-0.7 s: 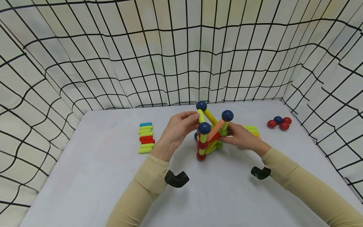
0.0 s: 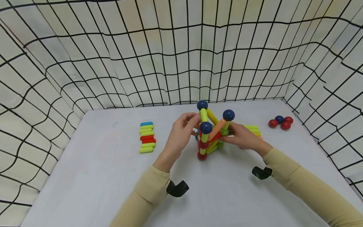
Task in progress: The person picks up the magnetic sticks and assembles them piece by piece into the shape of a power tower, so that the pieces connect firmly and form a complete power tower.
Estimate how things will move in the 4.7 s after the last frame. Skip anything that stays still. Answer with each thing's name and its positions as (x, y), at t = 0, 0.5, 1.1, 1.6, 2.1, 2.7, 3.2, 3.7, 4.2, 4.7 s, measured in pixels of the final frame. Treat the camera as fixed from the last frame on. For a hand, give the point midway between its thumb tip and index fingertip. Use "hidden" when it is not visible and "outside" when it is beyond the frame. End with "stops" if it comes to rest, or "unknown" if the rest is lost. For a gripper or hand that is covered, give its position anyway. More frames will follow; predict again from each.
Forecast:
magnetic stick and ball tower: (212, 131) (212, 128) (203, 123) (203, 123) (204, 124) (203, 125) (203, 128) stops
short lime green magnetic stick: (204, 115) (204, 111) (204, 102) (204, 102) (204, 102) (205, 103) (205, 106) stops
short lime green magnetic stick: (146, 150) (146, 150) (146, 150) (146, 150) (150, 151) (170, 144) (188, 120) (194, 116) stops
left hand: (193, 118) (193, 129) (173, 121) (142, 141) (143, 151) (164, 141) (178, 119) (183, 115) stops
right hand: (211, 133) (211, 132) (213, 124) (213, 115) (209, 114) (207, 117) (207, 122) stops

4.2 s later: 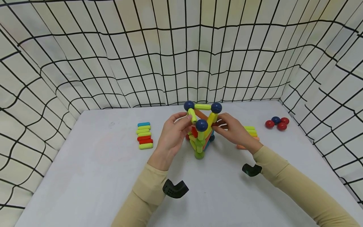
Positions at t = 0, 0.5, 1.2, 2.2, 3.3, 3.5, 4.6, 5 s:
magnetic stick and ball tower: (201, 129) (201, 129) (201, 129) (202, 119) stops
short lime green magnetic stick: (203, 107) (203, 107) (203, 107) (212, 101) stops
short lime green magnetic stick: (192, 116) (194, 115) (195, 115) (200, 98) stops
short lime green magnetic stick: (146, 146) (146, 146) (146, 146) (146, 146) (146, 146) (145, 147) (187, 117) (193, 112)
left hand: (182, 115) (183, 114) (191, 137) (180, 119) (138, 147) (138, 148) (179, 118) (185, 112)
right hand: (205, 124) (205, 124) (205, 123) (208, 127) (206, 112) stops

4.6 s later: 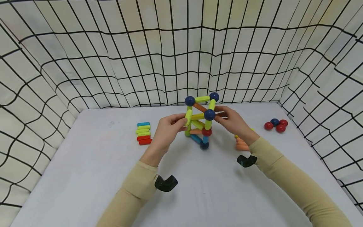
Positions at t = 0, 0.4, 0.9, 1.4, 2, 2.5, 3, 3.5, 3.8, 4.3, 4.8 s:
short lime green magnetic stick: (188, 118) (193, 113) (194, 110) (198, 109) (202, 111) (202, 111) (201, 113) (200, 114) (206, 112) stops
left hand: (179, 118) (185, 112) (186, 110) (190, 109) (195, 112) (181, 115) (181, 111) (180, 113) (176, 118) (142, 136) (143, 142)
right hand: (206, 112) (206, 112) (206, 113) (206, 112) (206, 113) (206, 116) (207, 125) (206, 128) (210, 124) stops

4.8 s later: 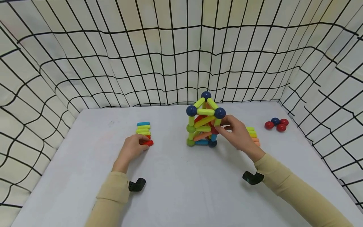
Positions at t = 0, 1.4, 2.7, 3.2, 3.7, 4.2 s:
short lime green magnetic stick: (212, 103) (212, 103) (207, 101) (204, 101) (200, 102) (200, 102)
short lime green magnetic stick: (200, 103) (200, 103) (193, 103) (202, 109) (199, 112) (199, 112)
short red magnetic stick: (149, 143) (190, 100) (198, 106) (213, 106) stops
left hand: (143, 142) (183, 101) (191, 111) (186, 121) (137, 136) (133, 138)
right hand: (209, 124) (209, 124) (206, 117) (207, 111) stops

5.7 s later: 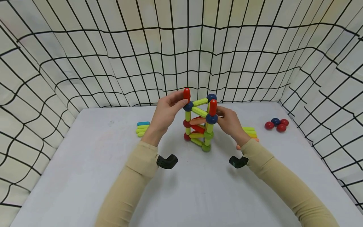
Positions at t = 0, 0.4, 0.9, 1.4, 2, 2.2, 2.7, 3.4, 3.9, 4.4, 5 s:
short lime green magnetic stick: (200, 102) (200, 102) (200, 102) (200, 102) (197, 102) (197, 105) (194, 109) stops
short lime green magnetic stick: (200, 112) (200, 112) (200, 112) (200, 112) (202, 112) (207, 113) (210, 114) stops
short red magnetic stick: (213, 108) (213, 108) (213, 108) (213, 108) (217, 103) (220, 100) stops
short red magnetic stick: (187, 95) (188, 94) (188, 94) (188, 94) (187, 98) (191, 105) (199, 111) stops
short lime green magnetic stick: (141, 135) (141, 135) (141, 135) (141, 135) (141, 135) (141, 135) (141, 135) (141, 135) (142, 136) (150, 134) (183, 97)
left hand: (179, 97) (182, 96) (182, 98) (182, 100) (180, 105) (182, 110) (171, 121) (135, 131) (135, 135) (145, 133) (176, 98)
right hand: (204, 112) (204, 112) (207, 117) (205, 127) (205, 124) (206, 120) (205, 117) stops

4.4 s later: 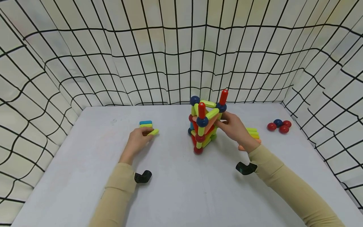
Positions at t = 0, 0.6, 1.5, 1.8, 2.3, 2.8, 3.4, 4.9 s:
short lime green magnetic stick: (196, 109) (196, 109) (196, 109) (196, 109) (196, 109) (197, 110) (197, 117) (209, 111)
short lime green magnetic stick: (213, 113) (213, 113) (213, 113) (213, 113) (213, 113) (212, 113) (212, 115) (211, 102)
short lime green magnetic stick: (208, 103) (208, 103) (208, 103) (208, 103) (208, 103) (208, 104) (202, 107) (201, 103)
short red magnetic stick: (223, 97) (223, 97) (223, 97) (223, 97) (223, 97) (223, 97) (218, 97) (204, 86)
short red magnetic stick: (202, 110) (202, 110) (202, 110) (202, 110) (202, 110) (201, 110) (206, 117) (225, 100)
short lime green magnetic stick: (154, 132) (187, 96) (198, 90) (198, 90) (198, 89) (198, 90) (193, 97) (200, 103)
left hand: (147, 132) (179, 98) (189, 91) (190, 91) (190, 91) (190, 97) (187, 110) (196, 111)
right hand: (207, 117) (206, 117) (207, 117) (207, 117) (207, 118) (226, 120) (253, 123) (274, 123)

